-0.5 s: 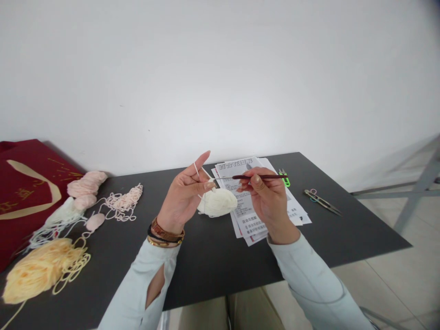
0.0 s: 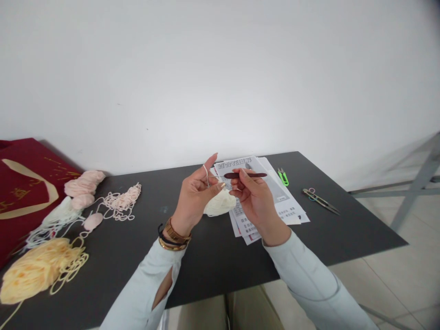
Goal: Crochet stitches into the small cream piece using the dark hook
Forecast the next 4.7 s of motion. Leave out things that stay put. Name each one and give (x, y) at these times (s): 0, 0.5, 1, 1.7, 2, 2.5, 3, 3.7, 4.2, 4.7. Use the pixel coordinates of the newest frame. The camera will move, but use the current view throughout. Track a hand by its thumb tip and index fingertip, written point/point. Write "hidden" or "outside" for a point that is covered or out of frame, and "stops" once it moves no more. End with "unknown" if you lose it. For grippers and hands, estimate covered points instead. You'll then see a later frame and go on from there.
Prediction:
dark red crochet hook: (239, 176) (238, 178) (240, 179) (245, 177) (247, 180) (246, 185) stops
small cream crochet piece: (221, 183) (223, 184) (223, 184) (227, 185) (229, 188) (229, 192) (228, 196) (226, 194) (227, 192) (224, 188)
left hand: (224, 185)/(214, 156) (228, 182)/(214, 157) (228, 182)/(216, 160) (229, 186)/(224, 161) (227, 187)/(227, 164) (223, 192)/(220, 156) (223, 196)/(223, 157) (225, 201)/(232, 166) (227, 195)/(227, 160) (232, 188)/(224, 155)
right hand: (241, 170)/(235, 171) (228, 179)/(228, 173) (225, 182)/(226, 176) (230, 180)/(233, 176) (233, 182)/(235, 177) (236, 186)/(239, 184) (235, 189)/(239, 187) (235, 187)/(236, 187) (234, 186)/(234, 186) (228, 189)/(230, 186)

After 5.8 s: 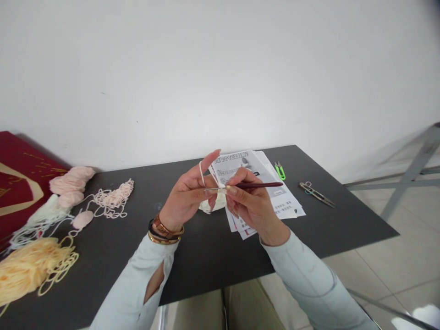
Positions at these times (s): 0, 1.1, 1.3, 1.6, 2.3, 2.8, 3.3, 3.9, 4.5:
right hand: (228, 188)/(233, 187) (233, 182)/(226, 185) (234, 187)/(226, 185) (232, 196)/(225, 186) (229, 198)/(226, 186) (229, 199)/(226, 187) (236, 193)/(226, 186) (235, 190)/(226, 187) (232, 196)/(227, 186)

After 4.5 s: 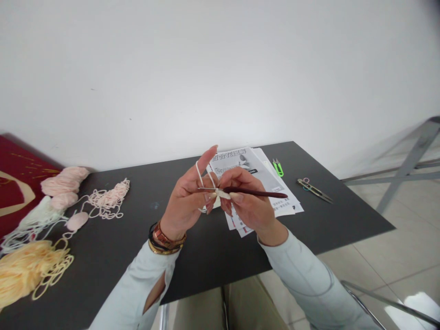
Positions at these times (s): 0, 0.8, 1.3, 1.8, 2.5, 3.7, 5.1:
left hand: (218, 195)/(214, 149) (220, 196)/(220, 152) (220, 195)/(217, 151) (221, 195)/(217, 150) (222, 195)/(216, 150) (218, 195)/(222, 154) (216, 192)/(212, 146)

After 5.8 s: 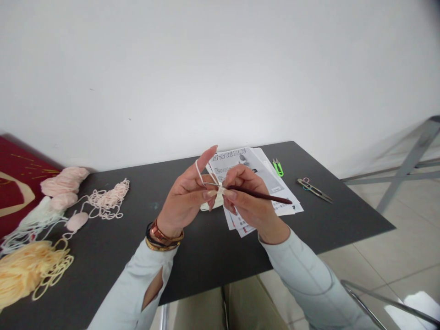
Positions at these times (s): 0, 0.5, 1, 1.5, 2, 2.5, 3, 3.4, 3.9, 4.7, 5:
left hand: (216, 192)/(214, 148) (215, 194)/(215, 149) (216, 196)/(216, 148) (222, 195)/(221, 152) (222, 194)/(217, 150) (221, 192)/(217, 150) (219, 194)/(219, 151) (221, 196)/(219, 151) (220, 199)/(222, 153) (213, 191)/(214, 148) (211, 190)/(213, 147)
right hand: (225, 193)/(229, 185) (231, 196)/(234, 190) (230, 200)/(232, 191) (226, 199)/(229, 191) (227, 201)/(228, 191) (227, 201)/(229, 190) (226, 200)/(228, 190) (226, 198)/(228, 188) (229, 197)/(232, 187) (228, 198)/(234, 192) (227, 200)/(227, 192)

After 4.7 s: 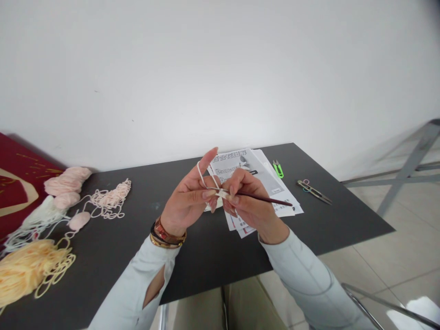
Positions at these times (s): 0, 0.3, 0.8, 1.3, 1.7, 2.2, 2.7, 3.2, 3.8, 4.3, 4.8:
dark red crochet hook: (247, 195) (246, 198) (234, 186) (231, 188) (232, 183) (232, 179) (234, 177) (240, 173) (244, 179) (236, 179) (239, 179)
small cream crochet piece: (222, 193) (219, 192) (205, 187) (201, 186) (203, 183) (202, 184) (207, 180) (215, 180) (213, 177) (206, 180) (206, 194)
left hand: (214, 191)/(216, 150) (213, 191)/(215, 149) (203, 183)/(207, 149) (206, 183)/(212, 158) (203, 180)/(208, 157) (198, 183)/(207, 158) (201, 183)/(207, 148) (216, 186)/(205, 150) (218, 180)/(198, 148) (200, 183)/(190, 138) (199, 193)/(201, 143)
right hand: (229, 198)/(235, 193) (228, 200)/(228, 192) (222, 187)/(229, 184) (217, 193)/(215, 187) (216, 188)/(217, 186) (223, 178)/(217, 175) (229, 174)/(224, 170) (237, 166)/(228, 169) (233, 178)/(231, 172) (230, 181)/(228, 174) (243, 173)/(232, 176)

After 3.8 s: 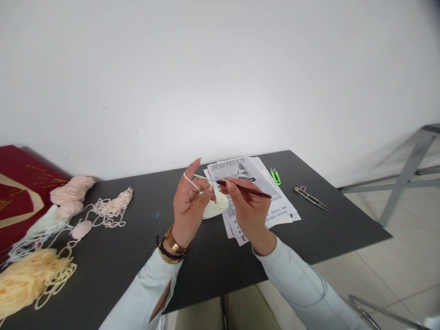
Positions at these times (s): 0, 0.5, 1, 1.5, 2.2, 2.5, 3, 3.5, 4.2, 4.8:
dark red crochet hook: (239, 188) (231, 188) (233, 188) (242, 188) (245, 189) (251, 190) (250, 213) (239, 229) (238, 218) (255, 196)
small cream crochet piece: (210, 186) (204, 189) (203, 202) (204, 207) (204, 208) (204, 207) (201, 202) (202, 200) (206, 194) (205, 198)
left hand: (215, 189)/(197, 160) (198, 192)/(190, 151) (197, 201)/(199, 155) (200, 207)/(201, 157) (197, 207)/(203, 158) (199, 206)/(202, 158) (197, 201)/(202, 155) (198, 202)/(200, 153) (204, 196)/(182, 149) (201, 198)/(192, 149)
right hand: (228, 187)/(227, 182) (226, 190)/(224, 183) (237, 182)/(227, 186) (248, 181)/(236, 187) (249, 184)/(239, 189) (251, 188)/(241, 191) (241, 218)/(234, 208) (224, 230)/(215, 223) (224, 217)/(220, 209) (253, 197)/(244, 192)

